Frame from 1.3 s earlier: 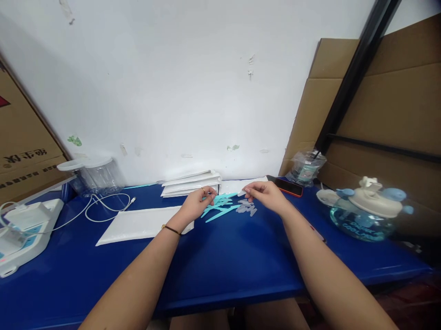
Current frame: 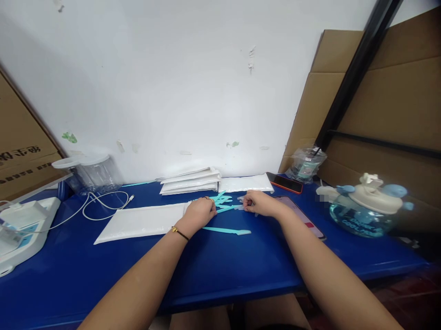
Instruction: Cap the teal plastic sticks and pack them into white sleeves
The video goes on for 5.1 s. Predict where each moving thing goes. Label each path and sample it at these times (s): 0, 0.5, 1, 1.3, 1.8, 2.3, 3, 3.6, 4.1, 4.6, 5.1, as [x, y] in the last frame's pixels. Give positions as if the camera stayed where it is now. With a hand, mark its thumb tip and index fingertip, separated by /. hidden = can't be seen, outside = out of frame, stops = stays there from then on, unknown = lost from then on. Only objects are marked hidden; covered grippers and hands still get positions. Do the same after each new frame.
teal plastic stick: [222, 207] [217, 197] [221, 199] [226, 214] [225, 223] stops
teal plastic stick: hidden hidden hidden hidden [216, 205] [219, 205] [220, 207] [220, 202] [220, 201] [223, 206] [222, 226]
small clear cap: [244, 205] [243, 189] [237, 194] [241, 212] [243, 224] stops
small clear cap: hidden hidden hidden hidden [255, 207] [239, 201] [240, 207] [236, 202] [236, 201] [237, 204] [239, 227]
left hand: [215, 212]/[213, 215] [210, 201]/[207, 202] [211, 204]/[210, 205] [217, 218]/[214, 219] [206, 208]/[204, 207] [210, 206]/[209, 206] [211, 206]/[209, 206] [211, 204]/[209, 204] [212, 204]/[209, 204] [218, 210]/[215, 211] [215, 213]/[215, 210]
right hand: [247, 209]/[246, 209] [246, 191]/[246, 187] [241, 198]/[240, 194] [247, 210]/[244, 205] [259, 213]/[258, 211] [244, 201]/[242, 202] [243, 203]/[241, 204] [242, 202]/[242, 202] [242, 201]/[242, 201] [244, 203]/[242, 202] [255, 211]/[253, 209]

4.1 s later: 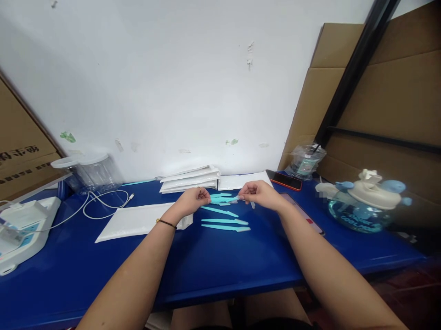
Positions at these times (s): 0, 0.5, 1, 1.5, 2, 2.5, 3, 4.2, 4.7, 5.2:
teal plastic stick: [219, 199] [223, 203] [221, 224] stops
teal plastic stick: [220, 211] [220, 211] [221, 211] [220, 199] [221, 200] [224, 215] stops
small clear cap: [235, 198] [236, 201] [239, 224] [239, 224] [239, 224] [239, 224] [239, 224] hidden hidden hidden
small clear cap: hidden hidden [250, 203] [241, 197] [235, 197] [238, 213] stops
left hand: [212, 201]/[209, 202] [217, 208]/[214, 208] [215, 211]/[214, 208] [212, 205]/[209, 205] [214, 206]/[211, 206] [214, 207]/[214, 205] [211, 205]/[209, 205] [206, 200]/[206, 200] [206, 198]/[206, 199] [210, 193]/[209, 196]
right hand: [241, 198]/[241, 198] [243, 200]/[241, 199] [254, 208]/[253, 206] [246, 201]/[245, 201] [241, 199]/[240, 198] [240, 208]/[238, 207] [241, 203]/[240, 204] [244, 201]/[244, 203] [242, 201]/[242, 202] [242, 186]/[241, 186]

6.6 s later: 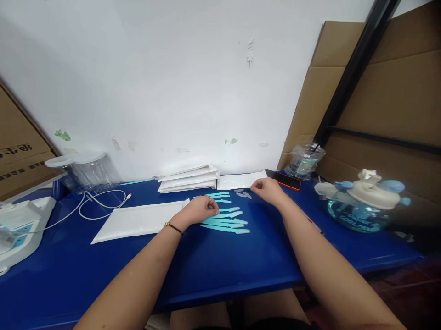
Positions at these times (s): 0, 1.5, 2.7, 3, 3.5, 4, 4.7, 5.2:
teal plastic stick: [218, 201] [219, 194] [223, 212] [221, 208] stops
small clear cap: [251, 189] [235, 191] hidden hidden hidden hidden hidden hidden
small clear cap: hidden hidden [240, 196] [237, 197] [234, 198] [232, 200] [236, 200] hidden
left hand: [218, 211]/[216, 212] [211, 193]/[210, 197] [217, 207]/[215, 211] [211, 201]/[210, 198] [210, 202]/[208, 203] [211, 202]/[210, 203] [207, 198]/[208, 197] [209, 200]/[208, 201]
right hand: [251, 190]/[251, 191] [240, 187]/[240, 189] [242, 193]/[245, 195] [237, 198]/[240, 200] [236, 200]/[237, 200] [233, 201]/[232, 202] [243, 192]/[238, 192] [239, 199]/[236, 199]

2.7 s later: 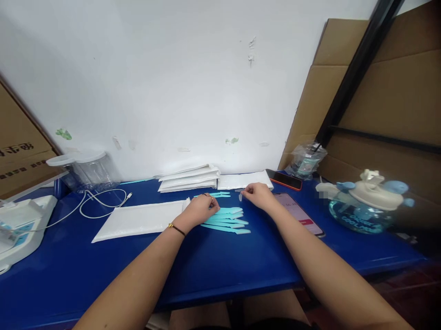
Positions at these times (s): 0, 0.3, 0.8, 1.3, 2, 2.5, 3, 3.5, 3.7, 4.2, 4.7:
small clear cap: [240, 196] [237, 197] [234, 198] [232, 200] [236, 200] hidden hidden hidden hidden hidden hidden
small clear cap: hidden hidden hidden hidden [238, 191] [235, 198] [231, 198] hidden hidden hidden hidden
bundle of capped teal sticks: hidden hidden hidden hidden hidden hidden hidden [228, 221] [233, 228] [248, 216] [257, 277]
left hand: [217, 207]/[215, 210] [211, 200]/[210, 198] [210, 202]/[208, 202] [211, 202]/[211, 203] [208, 198]/[209, 197] [209, 200]/[208, 200] [217, 203]/[215, 198] [225, 226]/[226, 219] [228, 233]/[228, 227] [254, 219]/[248, 216] [294, 306]/[267, 287]
right hand: [242, 192]/[245, 195] [237, 198]/[241, 200] [236, 199]/[238, 199] [233, 201]/[233, 202] [244, 192]/[239, 192] [239, 199]/[237, 199] [232, 200]/[230, 197] [231, 227]/[229, 217] [236, 233]/[234, 225] [230, 220]/[224, 192] [260, 284]/[232, 260]

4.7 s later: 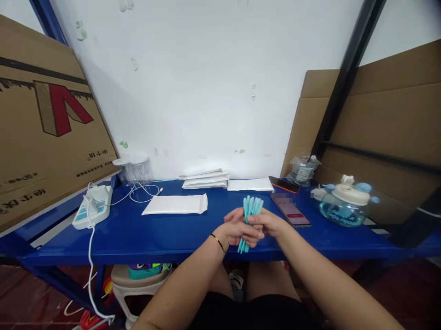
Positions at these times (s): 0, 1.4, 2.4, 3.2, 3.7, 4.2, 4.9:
white padded sleeve: [175, 204] [232, 181] [230, 183] [234, 187] [237, 186] [256, 180] [254, 180]
bundle of capped teal sticks: [249, 223] [257, 145] hidden hidden hidden hidden hidden
left hand: [268, 236]/[256, 232] [241, 181]/[231, 171] unknown
right hand: [249, 220]/[236, 215] [248, 131]/[245, 137] [227, 152]/[228, 150] [230, 173]/[221, 157] [247, 173]/[251, 177] [271, 171]/[273, 172] [216, 160]/[213, 161]

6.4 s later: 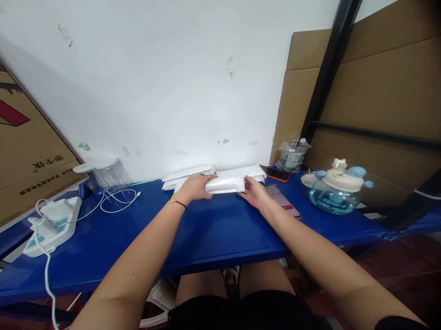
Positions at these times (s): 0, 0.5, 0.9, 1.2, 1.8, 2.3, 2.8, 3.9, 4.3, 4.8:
white padded sleeve: [214, 185] [209, 169] [202, 169] [201, 177] [169, 198] [145, 213] stops
bunch of teal plastic sticks: hidden hidden hidden [236, 190] [214, 202] [213, 208] [217, 208] stops
left hand: [211, 196]/[217, 179] [217, 185]/[223, 172] [208, 188]/[220, 169] [194, 189]/[204, 173] unknown
right hand: [245, 177]/[241, 177] [234, 183]/[231, 180] [227, 185]/[231, 185] [233, 182]/[237, 186] [228, 187]/[231, 197] [223, 193]/[228, 203] [226, 195]/[226, 194] [232, 188]/[233, 190] [230, 199]/[231, 198] [221, 200]/[220, 197]

